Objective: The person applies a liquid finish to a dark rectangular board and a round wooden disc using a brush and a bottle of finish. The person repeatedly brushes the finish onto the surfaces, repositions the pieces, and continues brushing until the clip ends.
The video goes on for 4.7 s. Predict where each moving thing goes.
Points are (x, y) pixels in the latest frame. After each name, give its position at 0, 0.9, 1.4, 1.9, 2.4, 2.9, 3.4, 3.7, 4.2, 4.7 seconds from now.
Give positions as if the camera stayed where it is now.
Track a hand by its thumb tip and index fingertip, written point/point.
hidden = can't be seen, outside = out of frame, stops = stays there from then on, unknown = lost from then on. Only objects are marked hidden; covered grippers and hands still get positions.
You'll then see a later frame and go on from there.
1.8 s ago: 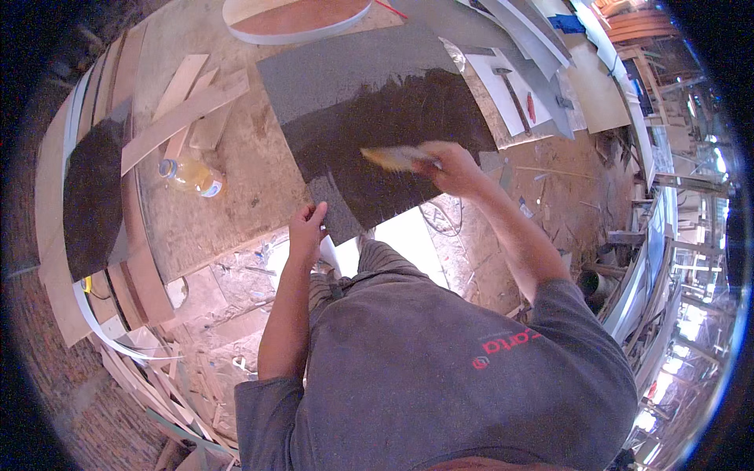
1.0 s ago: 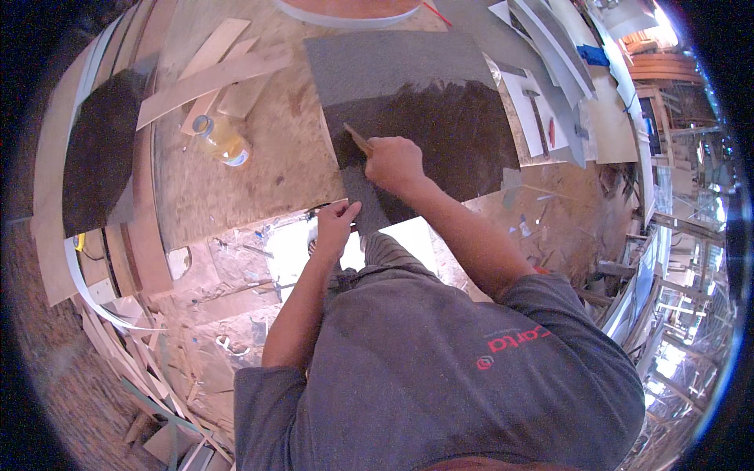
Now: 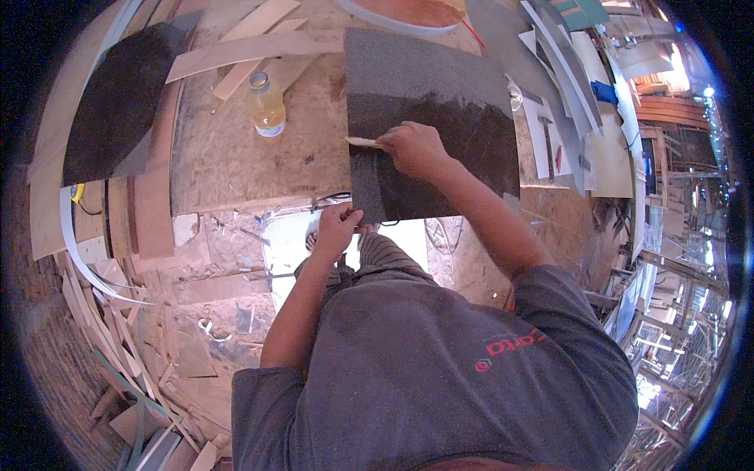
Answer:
dark rectangular laminate sheet: (434, 120) (432, 133) (431, 131) (437, 130) (432, 127) (437, 130) (440, 154) (452, 167) (426, 163) (453, 157)
flat glue spreader card: (365, 142) (410, 226) (522, 196) (439, 93) (507, 152) (521, 275) (548, 257) (543, 245) (472, 259) (488, 239)
left hand: (360, 212)/(364, 212) (352, 212)/(354, 214) (353, 219)/(353, 221) (377, 240)/(365, 248) (357, 185)/(352, 188) (350, 105)/(343, 101) (367, 221)/(364, 229) (365, 221)/(356, 224) (334, 211)/(331, 210) (428, 274)/(414, 272)
right hand: (395, 151)/(382, 145) (436, 219)/(428, 218) (529, 204)/(523, 191) (446, 107)/(446, 98) (513, 165)/(511, 165) (521, 281)/(520, 287) (545, 262)/(543, 262) (548, 257)/(543, 251) (486, 264)/(469, 259) (499, 246)/(489, 241)

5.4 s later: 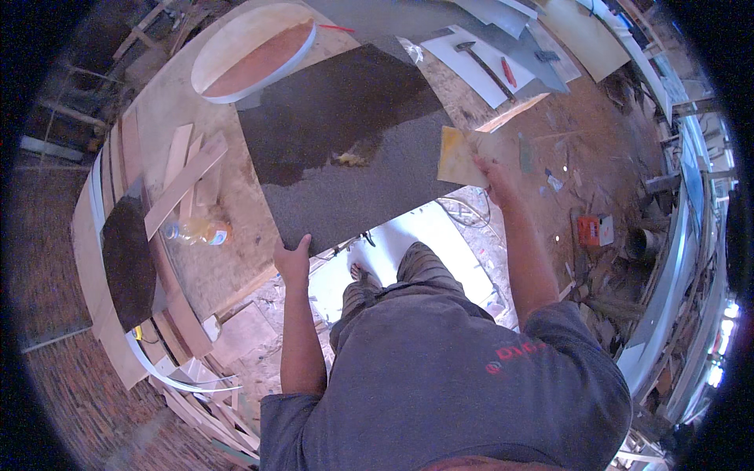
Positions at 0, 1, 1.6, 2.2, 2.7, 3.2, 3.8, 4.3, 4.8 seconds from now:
flat glue spreader card: (467, 158) (377, 104) (343, 147) (418, 233) (407, 107) (402, 108) (430, 152) (411, 103) (418, 125)
left hand: (308, 237)/(289, 234) (364, 236)/(358, 205) (371, 233)/(368, 217) (365, 235)/(358, 217) (364, 243)/(358, 219) stops
right hand: (475, 161)/(473, 160) (392, 110)/(390, 104) (368, 144)/(352, 140) (438, 217)/(426, 216) (434, 105)/(418, 101) (428, 106)/(413, 104) (456, 156)/(446, 148) (435, 100)/(418, 96) (445, 122)/(432, 121)

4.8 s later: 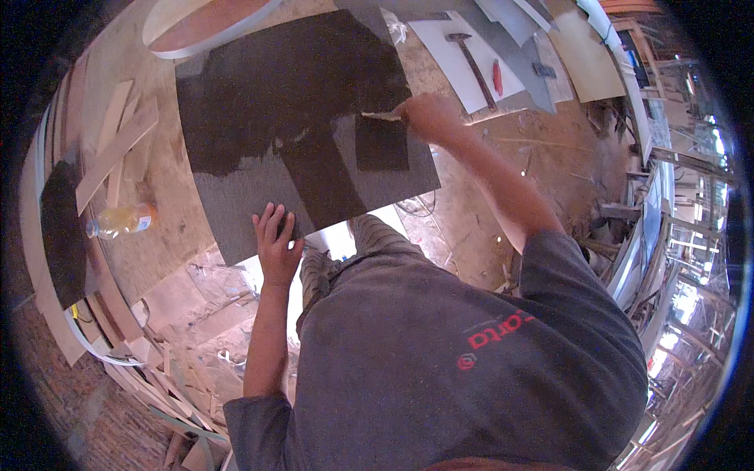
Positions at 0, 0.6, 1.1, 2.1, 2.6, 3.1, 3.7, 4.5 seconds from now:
flat glue spreader card: (382, 115) (400, 229) (339, 123) (411, 147) (389, 100) (395, 156) (400, 176) (304, 132)
right hand: (413, 119)/(399, 114) (424, 223)/(413, 218) (373, 125)/(351, 115) (428, 160)/(426, 150) (410, 108)/(401, 99) (426, 159)/(413, 156) (424, 188)/(417, 178) (341, 138)/(326, 132)

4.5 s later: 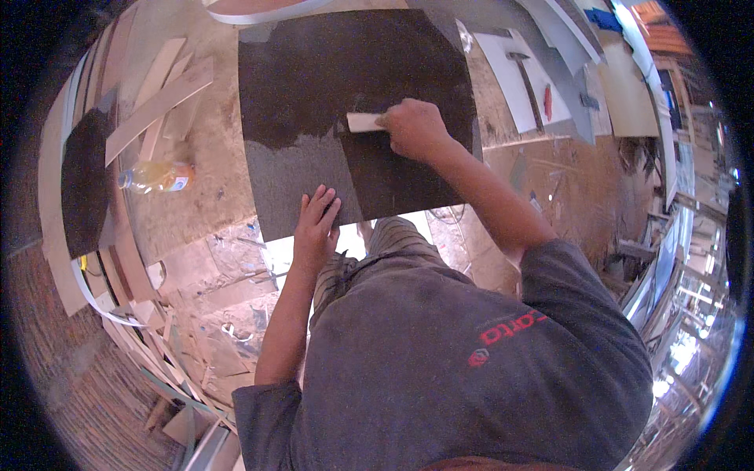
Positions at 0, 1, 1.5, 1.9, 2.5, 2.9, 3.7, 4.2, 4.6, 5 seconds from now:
dark rectangular laminate sheet: (357, 114) (351, 122) (348, 115) (337, 110) (333, 125) (336, 118) (339, 106) (344, 105) (347, 113) (344, 114)
flat glue spreader card: (366, 121) (367, 148) (341, 108) (320, 106) (328, 164) (357, 244) (268, 129) (314, 186) (332, 221) (343, 193)
left hand: (333, 229)/(340, 202) (284, 205)/(269, 193) (284, 199)/(279, 191) (274, 191)/(272, 185) (277, 204)/(271, 196) (280, 201)/(273, 193) (273, 205)/(276, 211) (273, 203)/(278, 205) stops
right hand: (402, 134)/(388, 126) (399, 168)/(385, 147) (373, 116)/(358, 105) (350, 117)/(338, 109) (363, 178)/(346, 168) (386, 242)/(372, 235) (297, 132)/(283, 127) (342, 179)/(326, 178) (363, 223)/(346, 216) (362, 203)/(350, 194)

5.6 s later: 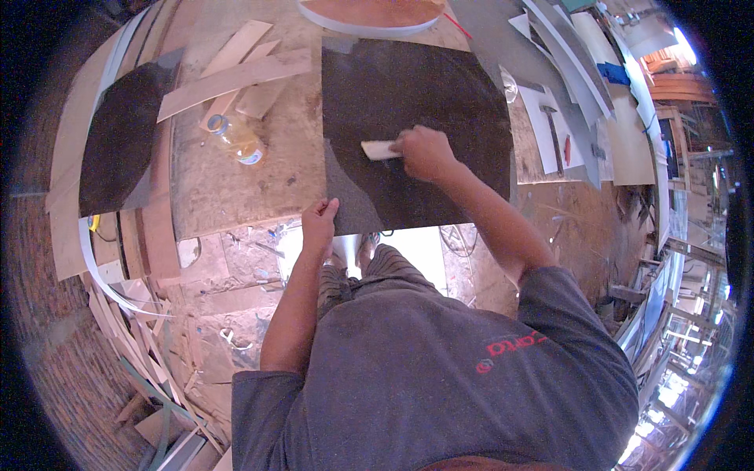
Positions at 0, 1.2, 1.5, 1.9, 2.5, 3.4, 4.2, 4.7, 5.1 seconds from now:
flat glue spreader card: (381, 150) (372, 178) (406, 244) (456, 174) (526, 225) (529, 173) (524, 173) (515, 170) (484, 172)
plastic bottle of amber liquid: (237, 140) (237, 140) (237, 140) (237, 140) (250, 105) (315, 120) (325, 114) (304, 114) (311, 100)
left hand: (336, 201)/(338, 205) (336, 197)/(339, 200) (337, 195)/(339, 197) (323, 200)/(316, 200) (270, 128)/(242, 112) (286, 119)/(292, 109) (284, 115)/(298, 100) (263, 130)/(286, 98) (270, 114)/(288, 90)
right hand: (414, 158)/(398, 152) (404, 178)/(388, 174) (433, 244)/(419, 240) (466, 191)/(467, 182) (521, 235)/(528, 227) (527, 185)/(524, 179) (525, 187)/(520, 181) (518, 185)/(514, 173) (482, 188)/(482, 179)

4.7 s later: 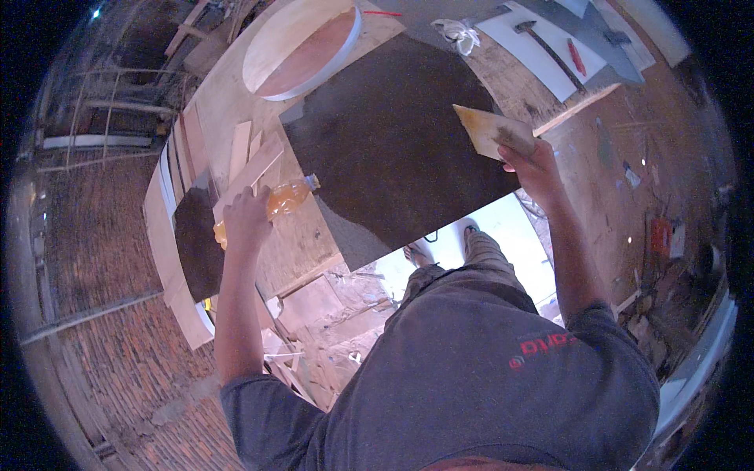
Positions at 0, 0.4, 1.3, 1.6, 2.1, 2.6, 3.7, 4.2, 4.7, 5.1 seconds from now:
flat glue spreader card: (492, 132) (450, 158) (369, 181) (367, 196) (368, 181) (346, 182) (478, 118) (462, 111) (395, 201) (449, 226)
plastic bottle of amber liquid: (266, 210) (269, 194) (264, 200) (271, 235) stops
left hand: (264, 221)/(265, 193) (266, 205)/(266, 184) (295, 206)/(287, 194) (295, 226)/(285, 223) (302, 238)/(282, 240) (367, 240)/(373, 244) (359, 236)/(358, 227) stops
right hand: (502, 148)/(496, 135) (454, 177)/(455, 165) (391, 197)/(376, 180) (392, 197)/(374, 187) (393, 183)/(377, 174) (370, 184)/(357, 177) (497, 133)/(493, 125) (477, 130)/(479, 125) (420, 194)/(412, 191) (476, 230)/(462, 224)

